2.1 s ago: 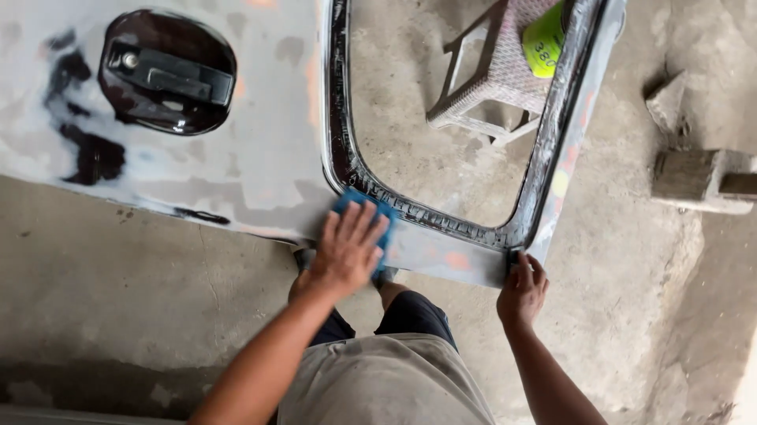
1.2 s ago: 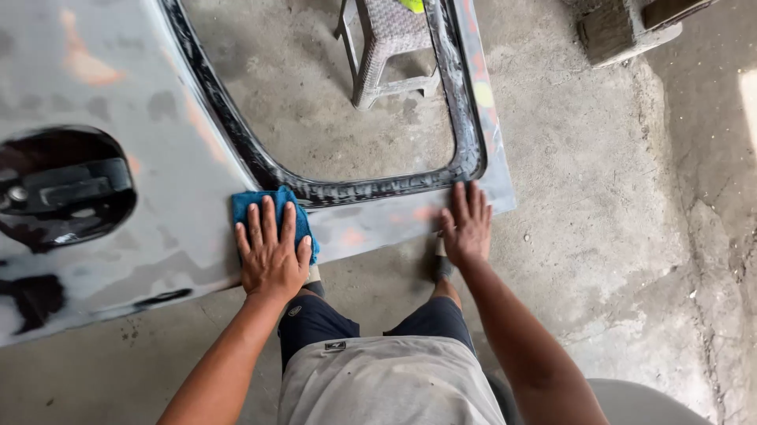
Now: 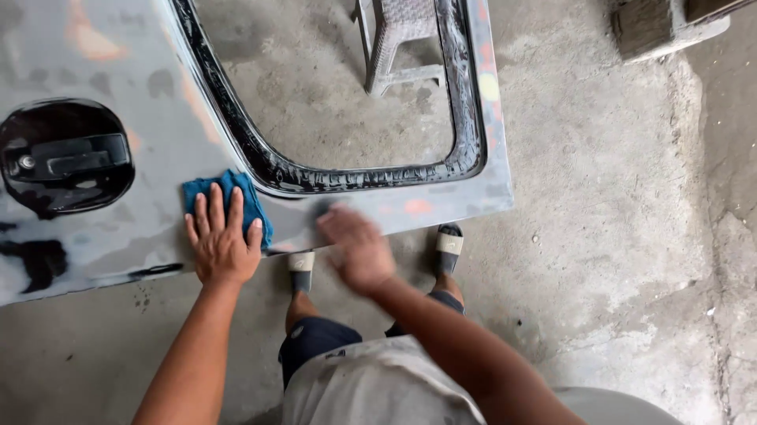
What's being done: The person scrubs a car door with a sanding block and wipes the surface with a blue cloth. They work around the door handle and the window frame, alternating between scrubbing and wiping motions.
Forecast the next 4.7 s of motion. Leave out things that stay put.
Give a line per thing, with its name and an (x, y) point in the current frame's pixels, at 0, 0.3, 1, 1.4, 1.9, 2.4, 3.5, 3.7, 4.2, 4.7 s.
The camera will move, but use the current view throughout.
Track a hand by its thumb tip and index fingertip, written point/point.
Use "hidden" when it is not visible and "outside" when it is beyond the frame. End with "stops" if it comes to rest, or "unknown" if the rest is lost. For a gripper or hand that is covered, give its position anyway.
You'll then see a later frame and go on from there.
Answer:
dark sanding block: (328, 214) (394, 204) (425, 193) (317, 211) (426, 192) (493, 184) (300, 219) (466, 200) (297, 227) (325, 225)
right hand: (326, 258)/(326, 220) (386, 237)/(395, 201) (413, 217)/(428, 185) (322, 250)/(334, 207) (398, 212)/(424, 184) (470, 200)/(496, 178) (304, 270)/(305, 223) (439, 220)/(465, 192) (307, 277)/(304, 231) (320, 280)/(329, 231)

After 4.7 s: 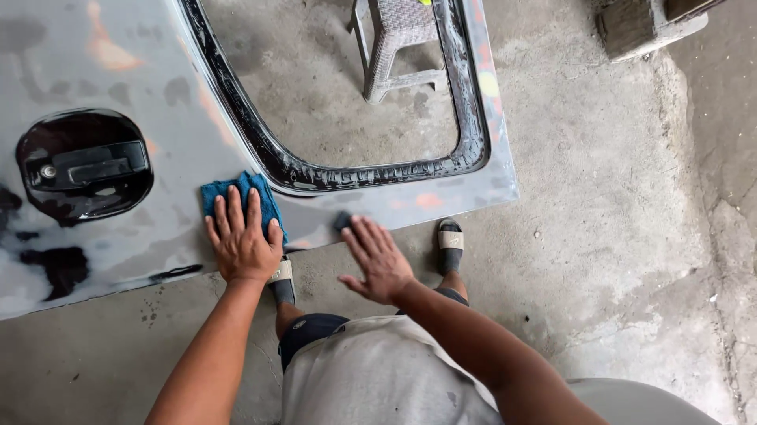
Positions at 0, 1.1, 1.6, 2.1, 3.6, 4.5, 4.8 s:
blue cloth: (241, 208) (245, 208) (245, 206) (246, 207) (398, 196) (240, 210) (239, 208)
dark sanding block: (343, 222) (434, 188) (494, 172) (377, 202) (508, 169) (417, 185) (326, 214)
left hand: (274, 224)/(253, 191) (280, 221)/(254, 188) (281, 221)/(254, 188) (280, 221)/(254, 188) (413, 232)/(416, 196) (275, 225)/(251, 192) (273, 225)/(253, 192)
right hand: (340, 275)/(347, 227) (408, 212)/(436, 181) (463, 189)/(493, 168) (377, 242)/(379, 203) (485, 191)/(506, 167) (392, 218)/(411, 183) (338, 263)/(332, 219)

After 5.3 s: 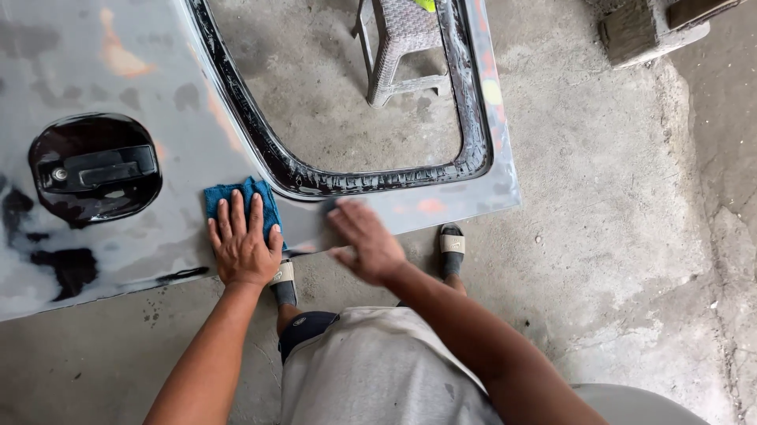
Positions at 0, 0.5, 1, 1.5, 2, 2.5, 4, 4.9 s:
blue cloth: (241, 211) (339, 206) (362, 216) (367, 210) (463, 192) (408, 207) (528, 206) (537, 203)
dark sanding block: (332, 210) (424, 210) (382, 209) (277, 216) (299, 225) (323, 225) (466, 196) (506, 167)
left hand: (276, 228)/(255, 195) (368, 233)/(356, 197) (373, 209)/(378, 207) (277, 228)/(274, 207) (335, 253)/(321, 220) (361, 264)/(347, 223) (465, 235)/(489, 210) (520, 219)/(527, 169)
right hand: (328, 254)/(335, 210) (432, 244)/(427, 211) (393, 220)/(387, 194) (336, 239)/(351, 201) (444, 211)/(455, 182) (386, 237)/(390, 198) (540, 195)/(535, 186) (551, 193)/(546, 184)

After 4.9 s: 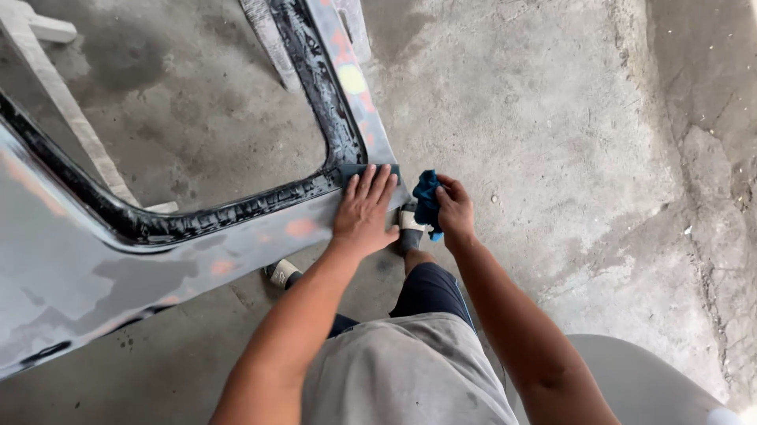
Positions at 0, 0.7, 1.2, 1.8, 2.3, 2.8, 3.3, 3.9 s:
blue cloth: (427, 201) (430, 184) (317, 209) (234, 252) (59, 235) outside (26, 170) (23, 172)
dark sanding block: (370, 176) (323, 192) (111, 294) (40, 318) (41, 313) outside outside outside
left hand: (396, 229)/(392, 174) (362, 247)/(348, 192) (179, 322)/(135, 282) (109, 347)/(68, 304) (98, 337)/(61, 302) (54, 301)/(14, 265) (1, 263)/outside (20, 262)/outside
right hand: (438, 188)/(435, 177) (435, 177)/(436, 161) (283, 232)/(302, 197) (219, 298)/(217, 258) (69, 279)/(36, 250) (2, 205)/outside (27, 208)/(24, 169) (21, 211)/(22, 172)

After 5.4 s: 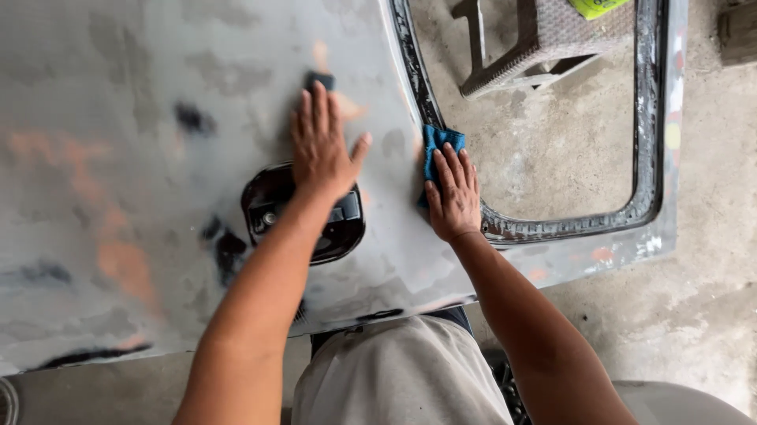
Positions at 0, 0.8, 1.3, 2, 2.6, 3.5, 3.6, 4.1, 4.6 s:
blue cloth: (442, 153) (399, 207) (531, 250) (526, 249) (405, 242) (404, 253) (409, 250) (414, 248) (417, 251)
dark sanding block: (319, 90) (320, 290) (372, 282) (290, 278) (243, 278) (255, 261) (279, 255) (279, 251) (314, 257)
left hand: (368, 141)/(331, 97) (363, 327)/(331, 293) (415, 318)/(378, 279) (336, 299)/(294, 275) (279, 303)/(251, 276) (279, 309)/(261, 267) (301, 301)/(285, 259) (308, 288)/(285, 252) (352, 301)/(327, 259)
right hand: (428, 184)/(436, 150) (381, 252)/(380, 211) (504, 282)/(513, 247) (497, 268)/(513, 236) (391, 278)/(398, 240) (378, 279)/(396, 244) (380, 273)/(399, 241) (401, 281)/(401, 241) (399, 283)/(401, 245)

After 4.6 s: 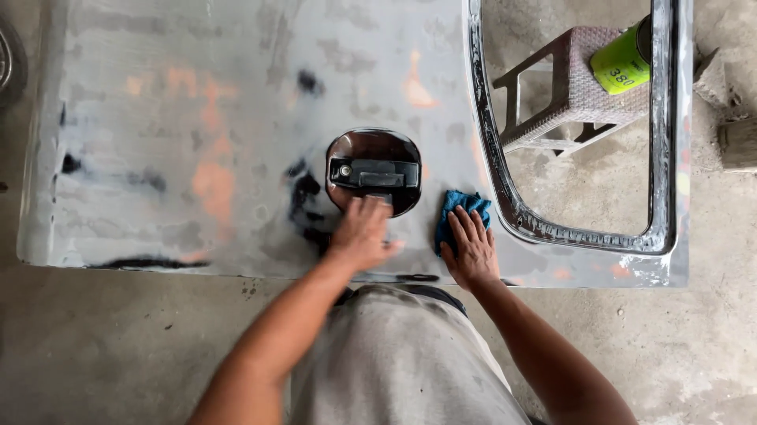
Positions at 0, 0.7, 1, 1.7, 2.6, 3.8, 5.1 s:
dark sanding block: (377, 202) (352, 194) (385, 197) (400, 192) (337, 188) (342, 191) (329, 184)
left hand: (401, 246)/(386, 208) (378, 239)/(358, 198) (419, 238)/(396, 199) (429, 237)/(405, 194) (361, 234)/(343, 192) (359, 237)/(349, 197) (349, 233)/(336, 192)

